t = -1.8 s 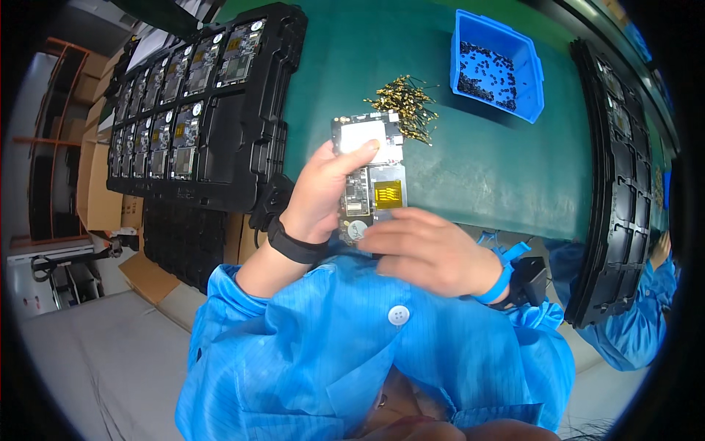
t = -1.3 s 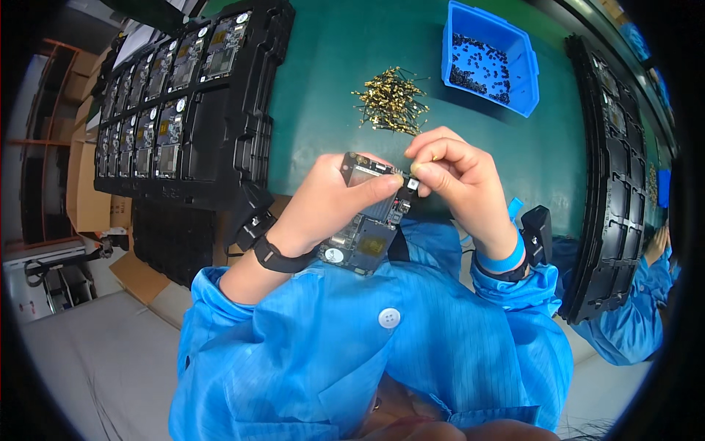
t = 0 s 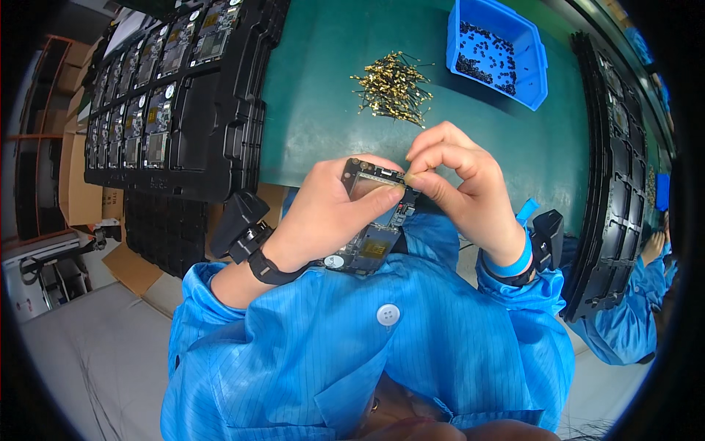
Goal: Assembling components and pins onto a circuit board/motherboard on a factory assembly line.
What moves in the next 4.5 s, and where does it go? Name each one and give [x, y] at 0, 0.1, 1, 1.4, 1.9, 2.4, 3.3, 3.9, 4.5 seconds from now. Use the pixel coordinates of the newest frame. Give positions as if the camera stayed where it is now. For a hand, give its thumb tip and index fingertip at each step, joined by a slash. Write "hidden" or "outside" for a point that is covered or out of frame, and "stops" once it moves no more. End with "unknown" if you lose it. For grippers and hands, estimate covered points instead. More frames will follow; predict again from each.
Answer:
short black cable with gold connectors: hidden hidden hidden hidden [401, 167] [421, 155] [406, 175] hidden hidden
left hand: [397, 193]/[396, 177] [397, 195]/[398, 177] [401, 188]/[399, 165] [395, 180]/[397, 169] [393, 178]/[395, 168] [397, 193]/[386, 142] [398, 197]/[386, 175] [396, 192]/[382, 169] [397, 192]/[381, 171]
right hand: [412, 179]/[414, 175] [410, 179]/[412, 175] [414, 164]/[415, 160] [405, 164]/[407, 148] [407, 164]/[405, 159] [418, 164]/[421, 161] [415, 176]/[420, 170] [416, 175]/[420, 170] unknown

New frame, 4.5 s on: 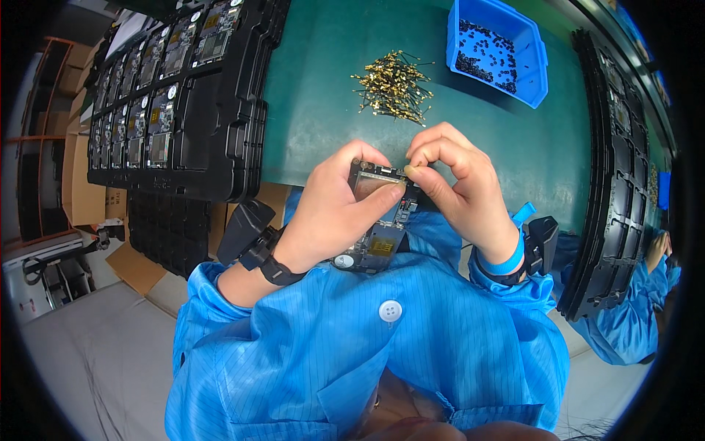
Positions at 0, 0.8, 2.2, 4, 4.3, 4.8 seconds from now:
short black cable with gold connectors: hidden hidden [401, 171] [415, 181] [412, 180] [411, 173]
left hand: [398, 191]/[382, 170] [397, 191]/[382, 170] [394, 187]/[384, 172] [396, 202]/[384, 183] stops

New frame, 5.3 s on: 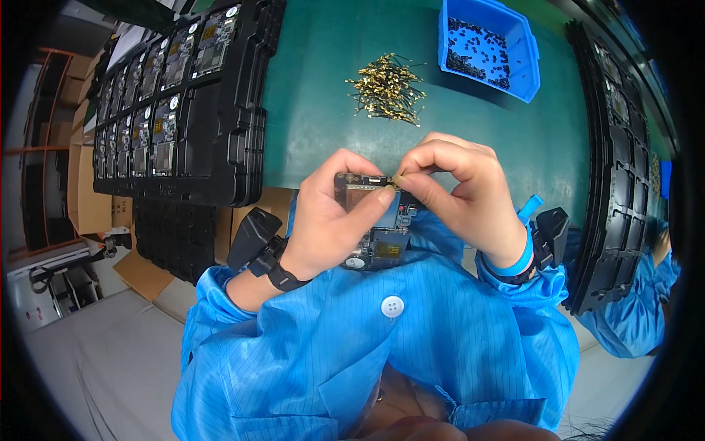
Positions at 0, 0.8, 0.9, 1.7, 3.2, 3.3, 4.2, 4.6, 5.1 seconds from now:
right hand: [405, 180]/[405, 174] [412, 192]/[406, 176] [412, 192]/[406, 176] [416, 195]/[410, 183] [414, 186]/[409, 180] [413, 185]/[408, 179] [410, 180]/[407, 176] [412, 190]/[409, 178] [411, 193]/[408, 181]

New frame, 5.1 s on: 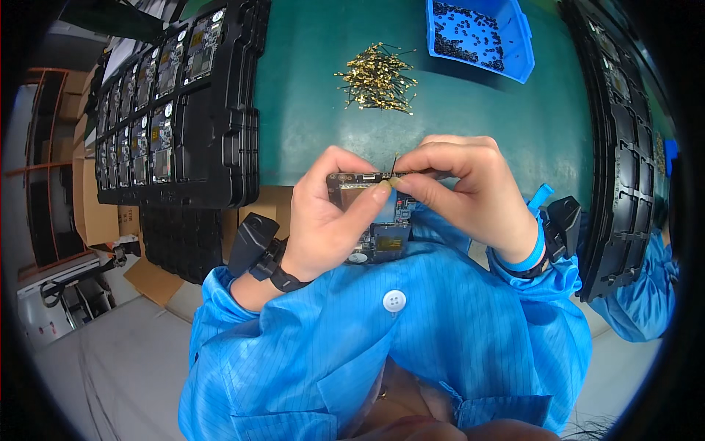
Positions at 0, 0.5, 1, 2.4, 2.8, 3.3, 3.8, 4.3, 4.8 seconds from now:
dark circuit board: [374, 219] [373, 220] [372, 222] [374, 216] [376, 216] [388, 218] [381, 218] [377, 207] [348, 201]
short black cable with gold connectors: [393, 166] [393, 167] [393, 167] [394, 154] [399, 158] [416, 168] [414, 169] [398, 149] [398, 143]
left hand: [386, 188]/[370, 177] [387, 190]/[371, 178] [388, 191]/[372, 179] [384, 183]/[374, 165] [384, 184]/[374, 168] [399, 190]/[386, 174] [396, 189]/[381, 174] [384, 173]/[372, 155] [362, 133]/[413, 139]
right hand: [405, 183]/[401, 171] [407, 182]/[403, 174] [408, 183]/[400, 175] [402, 169]/[396, 155] [403, 169]/[401, 159] [420, 178]/[414, 168] [418, 178]/[409, 168] [422, 151]/[407, 118] [389, 163]/[381, 127]

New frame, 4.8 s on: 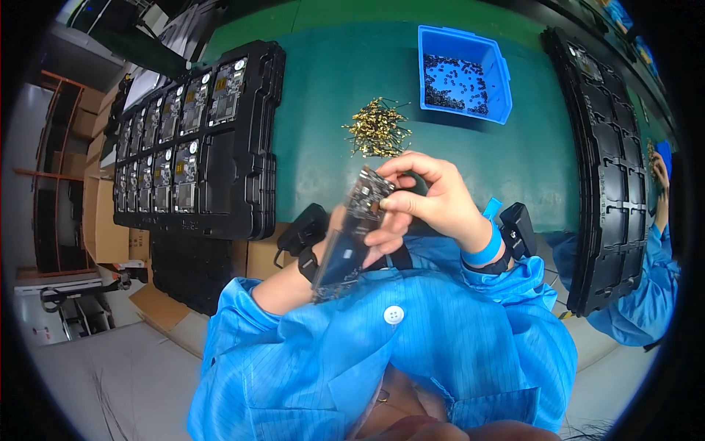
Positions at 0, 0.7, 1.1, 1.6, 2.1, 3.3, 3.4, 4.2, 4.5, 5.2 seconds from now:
dark circuit board: [352, 235] [373, 232] [381, 243] [379, 248] [385, 250] [400, 252] [400, 252] [401, 242] stops
short black cable with gold connectors: [394, 185] [394, 178] [398, 192] [404, 212] [409, 226] [415, 239] [415, 239] [409, 228] stops
left hand: [364, 178]/[407, 182] [377, 222]/[384, 194] [391, 219]/[377, 221] [394, 226]/[376, 224] [395, 233]/[381, 227] [400, 250]/[381, 246] [400, 249]/[380, 248] [395, 243]/[377, 243] stops
right hand: [387, 203]/[380, 173] [414, 186]/[391, 185] [418, 195]/[406, 201] [413, 215]/[406, 212] [414, 227]/[415, 221] [436, 249]/[427, 235] [437, 248]/[429, 235] [412, 235]/[420, 225] stops

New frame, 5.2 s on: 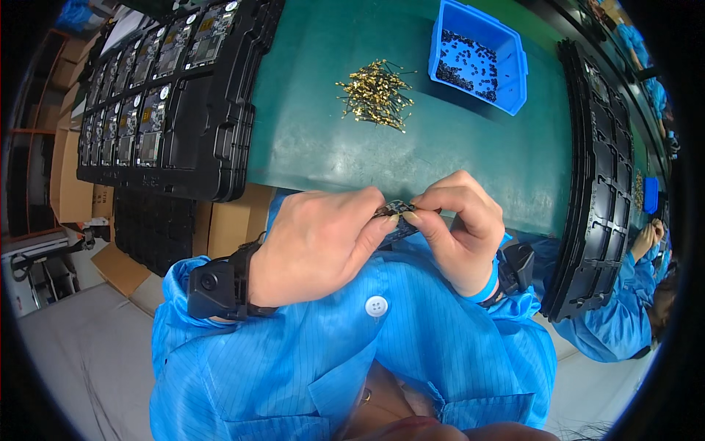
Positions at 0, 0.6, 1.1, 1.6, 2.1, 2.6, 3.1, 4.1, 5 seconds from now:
dark circuit board: [395, 224] [395, 222] [399, 221] [404, 231] [408, 231] stops
short black cable with gold connectors: [403, 209] [402, 212] [408, 216] [412, 227] [415, 228] [416, 225] [416, 227] [417, 223] [413, 217]
left hand: [384, 222]/[366, 221] [383, 223]/[366, 219] [394, 233]/[368, 226] [392, 242]/[373, 233] [395, 243]/[378, 233] [396, 242]/[377, 232] [399, 245]/[382, 230] [398, 241]/[379, 231] [400, 238]/[383, 229]
right hand: [404, 215]/[417, 205] [407, 219]/[411, 203] [416, 224]/[419, 209] [417, 233]/[420, 219] [419, 236]/[421, 223] [417, 236]/[421, 219] [417, 234]/[422, 219] [420, 232]/[422, 218] [423, 229]/[422, 221]

